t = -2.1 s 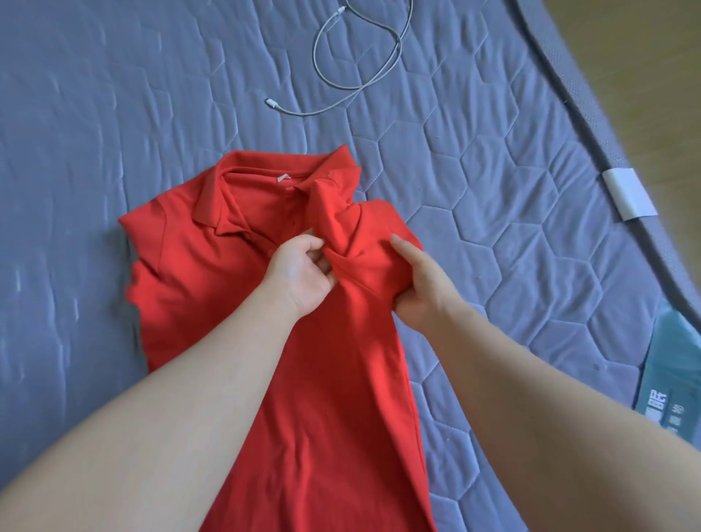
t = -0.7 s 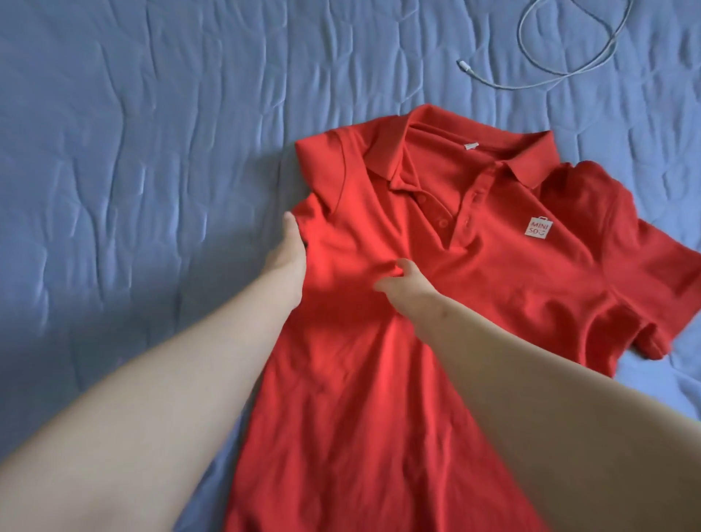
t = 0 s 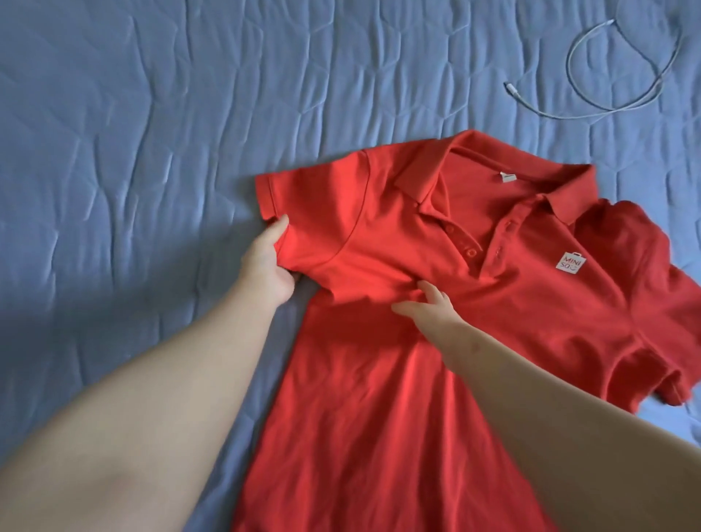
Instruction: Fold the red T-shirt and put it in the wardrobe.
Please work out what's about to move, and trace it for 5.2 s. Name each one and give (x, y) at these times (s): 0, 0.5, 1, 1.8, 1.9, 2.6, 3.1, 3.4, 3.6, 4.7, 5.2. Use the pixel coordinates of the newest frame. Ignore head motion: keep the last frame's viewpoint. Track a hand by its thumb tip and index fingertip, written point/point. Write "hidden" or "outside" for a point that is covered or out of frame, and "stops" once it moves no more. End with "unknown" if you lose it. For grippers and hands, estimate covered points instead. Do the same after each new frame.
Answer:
red polo T-shirt: (438, 356) (435, 346) (453, 347) (482, 341) (495, 341) (523, 391) (552, 402) (549, 398) (537, 386) (414, 322) (437, 346)
left hand: (298, 220)/(298, 219) (310, 208)/(315, 185) (390, 237)/(409, 205) (576, 361)/(579, 327) (594, 341)/(585, 311) (612, 288)/(621, 256) (649, 292)/(642, 266) (646, 305)/(658, 289) (604, 272)/(623, 268) (352, 255)/(336, 253) (327, 361)/(316, 350)
right hand: (390, 301)/(412, 275) (425, 290)/(441, 267) (473, 301)/(479, 279) (660, 357)/(674, 371) (686, 363)/outside (607, 386)/(611, 363) (624, 392)/(648, 417) (638, 397)/(644, 411) (648, 372)/(659, 356) (381, 167)/(383, 156) (427, 175)/(421, 167)

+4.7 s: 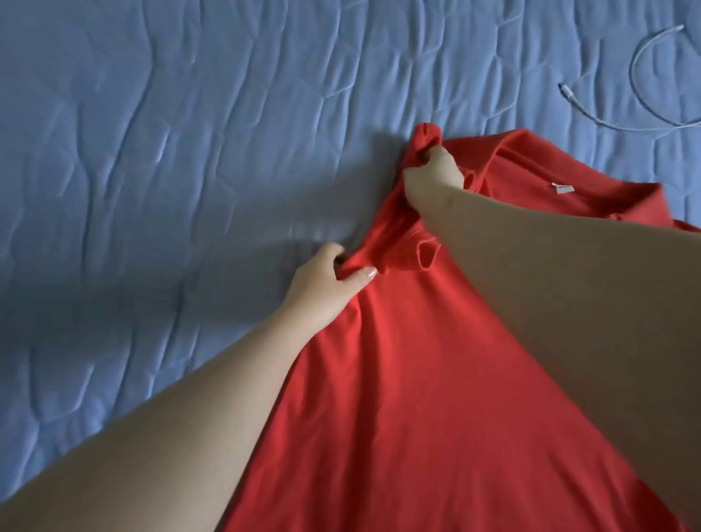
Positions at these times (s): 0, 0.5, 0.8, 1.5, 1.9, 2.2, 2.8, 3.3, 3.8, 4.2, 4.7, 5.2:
red polo T-shirt: (438, 351) (469, 386) (497, 419) (666, 498) (619, 471) (632, 474) (632, 457) (600, 472) (589, 475) outside hidden hidden
left hand: (371, 265)/(352, 262) (332, 390)/(319, 374) (341, 458)/(316, 442) outside outside outside outside outside outside outside unknown
right hand: (412, 166)/(414, 154) (470, 178)/(466, 169) unknown

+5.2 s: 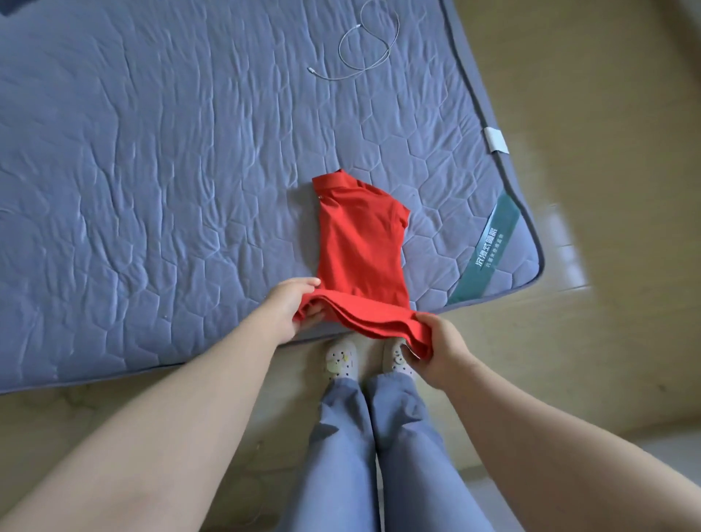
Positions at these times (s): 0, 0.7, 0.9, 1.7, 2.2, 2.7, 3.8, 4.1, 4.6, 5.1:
red polo T-shirt: (361, 263) (365, 211) (367, 216) (362, 228) (361, 225) (361, 227) (365, 246) (360, 228) (357, 236) (354, 243)
left hand: (311, 292)/(320, 281) (333, 191)/(314, 187) (340, 241)/(316, 237) (337, 199)/(327, 204) (321, 189)/(319, 179) (342, 193)/(339, 205) (344, 236)/(329, 246) (321, 223)/(317, 220) (349, 245)/(341, 231) (347, 251)/(335, 235)
right hand: (406, 318)/(412, 319) (401, 187)/(413, 193) (395, 230)/(416, 235) (383, 219)/(395, 224) (383, 206)/(395, 206) (380, 204)/(385, 209) (399, 250)/(397, 245) (399, 221)/(396, 215) (361, 234)/(358, 217) (355, 244)/(356, 227)

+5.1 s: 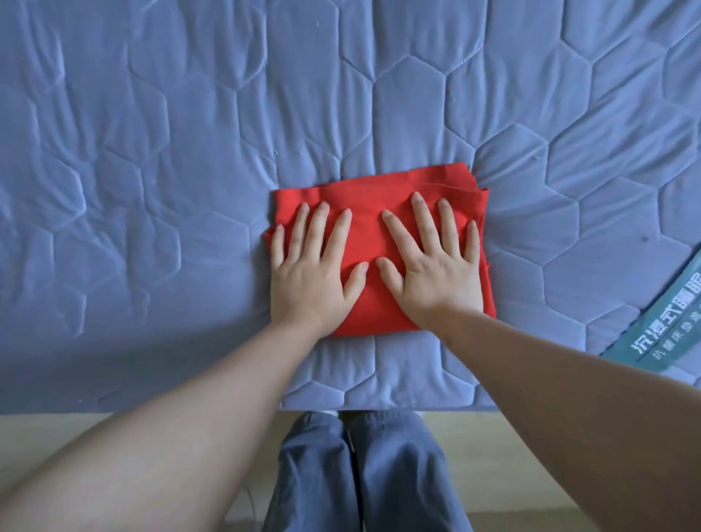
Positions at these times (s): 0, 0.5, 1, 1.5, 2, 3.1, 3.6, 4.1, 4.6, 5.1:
red polo T-shirt: (375, 250) (376, 255) (306, 311) hidden hidden hidden hidden hidden hidden hidden
left hand: (358, 261)/(339, 215) (341, 268)/(298, 218) (225, 330)/(177, 249) unknown
right hand: (378, 256)/(385, 207) (393, 263)/(429, 211) (362, 312)/(401, 215) unknown

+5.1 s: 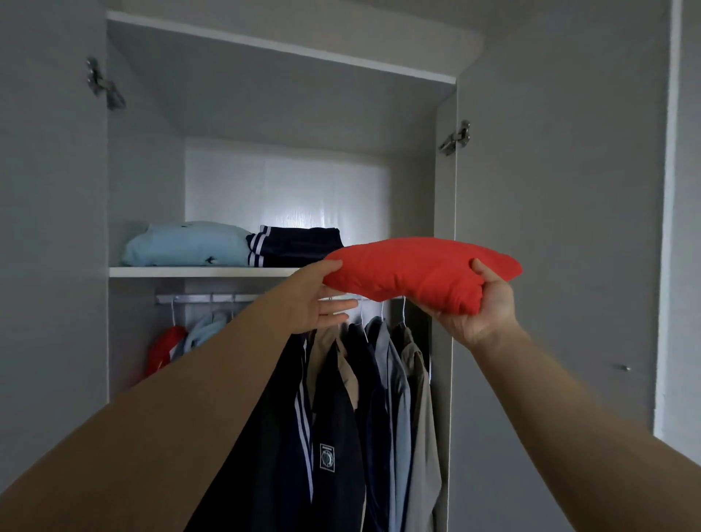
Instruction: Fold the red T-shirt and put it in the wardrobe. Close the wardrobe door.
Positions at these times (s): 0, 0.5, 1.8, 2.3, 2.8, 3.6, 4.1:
red polo T-shirt: (418, 270) (406, 236) (371, 261) (377, 254) stops
white wardrobe door with black knob: (49, 296) (49, 296) (49, 296) (49, 296) (49, 296) (49, 296) outside
left hand: (346, 266)/(346, 274) (310, 222)/(309, 216) (328, 249)/(320, 256) (325, 245)/(321, 252) (317, 240)/(319, 245) (125, 254)/(136, 258) outside
right hand: (464, 257)/(435, 259) (422, 224)/(410, 224) (348, 252)/(352, 254) (351, 251)/(357, 249) (349, 239)/(352, 247) (197, 252)/(195, 258) outside

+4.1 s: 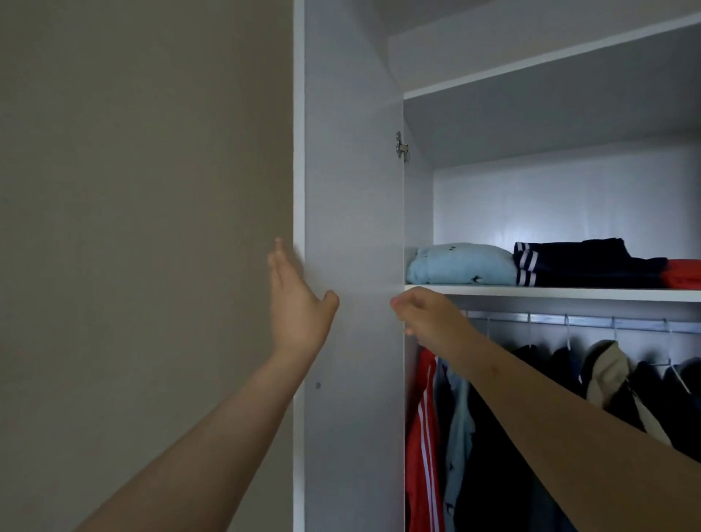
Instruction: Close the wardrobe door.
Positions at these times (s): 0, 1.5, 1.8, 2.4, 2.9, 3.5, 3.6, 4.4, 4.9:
white wardrobe door with black knob: (353, 302) (502, 294) (506, 291) (607, 299) stops
left hand: (330, 292)/(287, 245) (610, 312)/(593, 272) (606, 310)/(590, 271) outside outside outside outside outside/(696, 332) (589, 349)/(581, 306)
right hand: (392, 293)/(390, 300) (682, 326)/(680, 321) (668, 325)/(662, 319) outside unknown

